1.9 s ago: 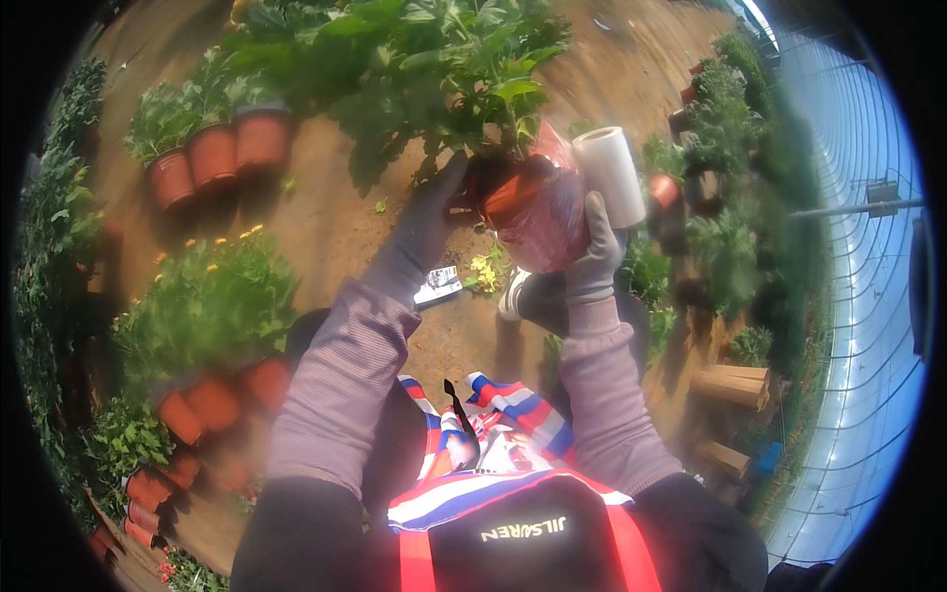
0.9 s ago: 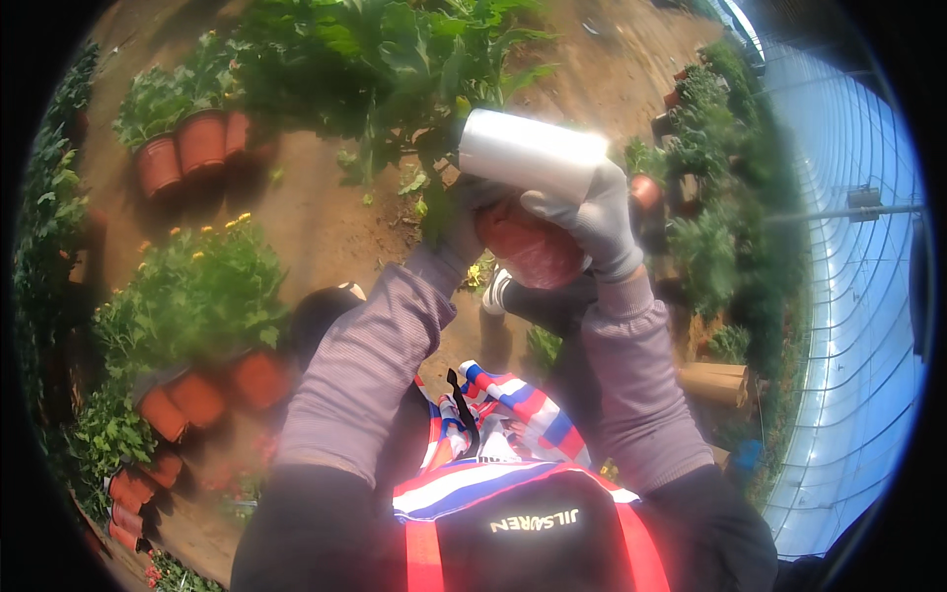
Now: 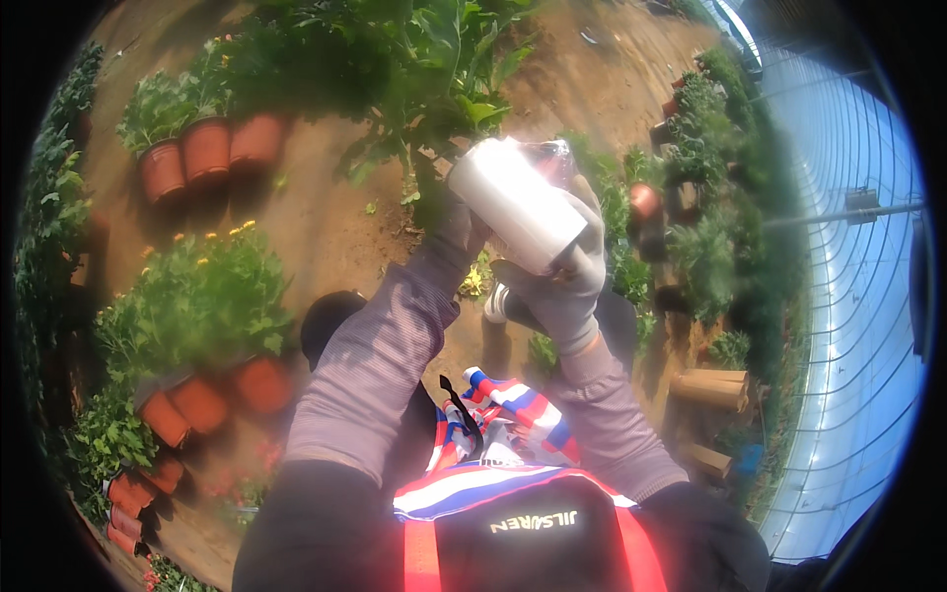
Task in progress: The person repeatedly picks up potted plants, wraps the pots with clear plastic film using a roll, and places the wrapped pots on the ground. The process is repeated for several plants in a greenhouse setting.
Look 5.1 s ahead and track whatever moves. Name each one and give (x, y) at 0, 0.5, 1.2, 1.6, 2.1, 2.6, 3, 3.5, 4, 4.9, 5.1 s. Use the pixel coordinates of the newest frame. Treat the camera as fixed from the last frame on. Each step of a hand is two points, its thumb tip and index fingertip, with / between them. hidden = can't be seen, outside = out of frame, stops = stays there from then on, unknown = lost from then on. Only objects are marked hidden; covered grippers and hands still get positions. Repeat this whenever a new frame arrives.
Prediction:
leafy plant in film-wrapped orange pot: (488, 155) (506, 151) (514, 208) (480, 127) (508, 156) (510, 138) (524, 155) (523, 150) (501, 187) (521, 152) (501, 164)
roll of clear plastic film: (516, 204) (603, 128) (525, 148) (504, 324) (593, 132) (637, 70) (642, 72) (644, 72) (523, 135) (616, 126) (606, 116)
left hand: (491, 164)/(498, 143) (480, 182)/(485, 151) (497, 171)/(507, 150) (472, 128)/(501, 120) (515, 187)/(488, 131) (492, 203)/(468, 136) (506, 200)/(497, 132) (508, 191)/(494, 119) (513, 174)/(498, 132) (505, 175)/(476, 116) (482, 142)/(479, 106)
right hand: (520, 241)/(553, 199) (581, 130)/(575, 120) (559, 180)/(537, 144) (494, 337)/(501, 300) (574, 157)/(592, 131) (666, 101)/(635, 68) (582, 121)/(600, 89) (644, 135)/(626, 86) (520, 187)/(531, 135) (596, 153)/(596, 135) (583, 146)/(584, 122)

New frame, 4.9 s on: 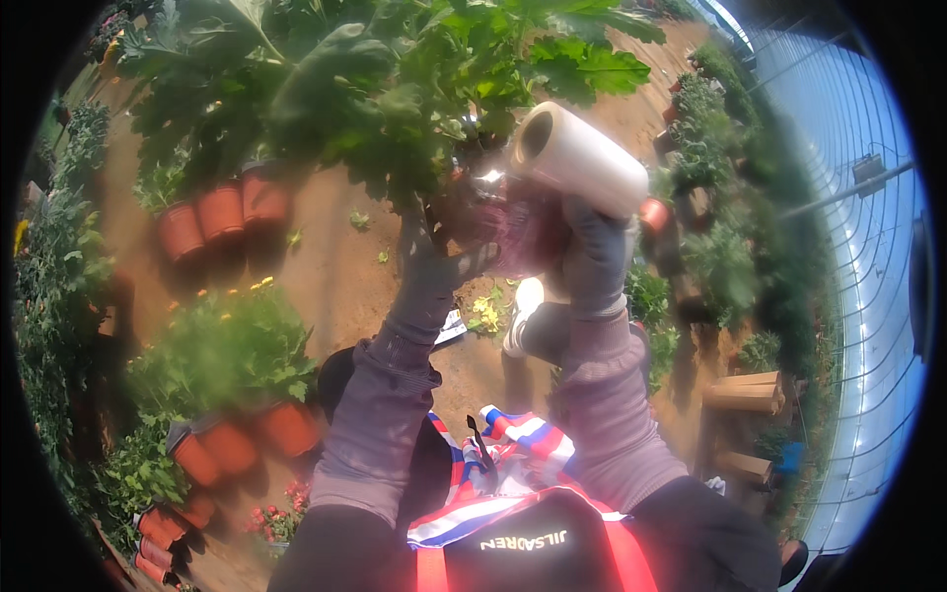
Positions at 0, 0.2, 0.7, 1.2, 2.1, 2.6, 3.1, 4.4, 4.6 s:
leafy plant in film-wrapped orange pot: (496, 200) (481, 212) (479, 187) (444, 237) (481, 263) (378, 241) (369, 244) (638, 317) (655, 346)
roll of clear plastic film: (580, 160) (568, 152) (499, 326) hidden hidden (492, 313) stops
printed white label: (450, 327) (450, 327) (450, 327) (450, 327) (450, 327) (450, 327) (468, 265) hidden hidden
left hand: (480, 226)/(452, 169) (458, 195)/(457, 156) (431, 193)/(471, 171) (359, 240)/(423, 218) (440, 284)/(457, 235) (324, 240)/(355, 208) (340, 229)/(383, 191) (618, 325)/(607, 279) (506, 309)/(485, 266)
right hand: (570, 189)/(569, 169) (556, 184)/(556, 159) (494, 339)/(500, 310) (506, 290)/(505, 289) (513, 212)/(499, 204) (456, 343)/(461, 344) (459, 286)/(463, 285) (662, 360)/(636, 327) (660, 378)/(639, 345)

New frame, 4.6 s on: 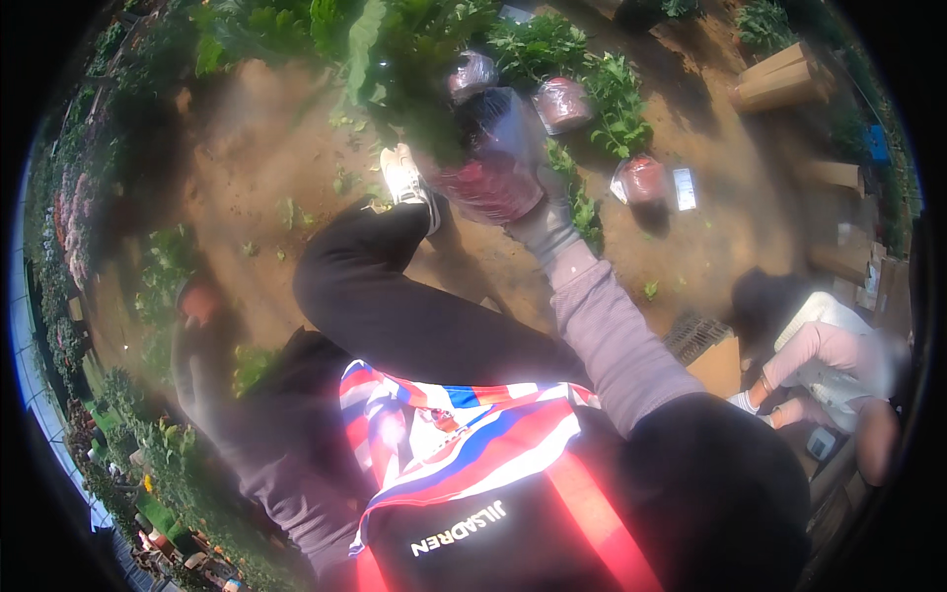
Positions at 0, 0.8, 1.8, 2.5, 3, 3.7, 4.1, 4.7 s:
leafy plant in film-wrapped orange pot: (476, 148) (447, 203) (358, 176) stops
yellow-budded plant in orange pot: (290, 423) (290, 423) (290, 423) (290, 423) (290, 423) (229, 396) (179, 338) (193, 300)
small white paper tag: hidden hidden hidden hidden (369, 387) (292, 427) hidden hidden
left hand: (204, 352)/(189, 326) (212, 456)/(204, 444) (248, 461)/(247, 454) (307, 411)/(302, 412) (357, 392)/(355, 394) (236, 403)/(243, 403) (193, 356)/(178, 358) (150, 315)/(146, 314)
right hand: (546, 170)/(500, 140) (498, 229)/(487, 227) (473, 163)/(484, 153) (263, 301)/(261, 292) (267, 324)/(265, 318) (252, 327)/(265, 314) (211, 288)/(214, 300) (240, 283)/(232, 255)

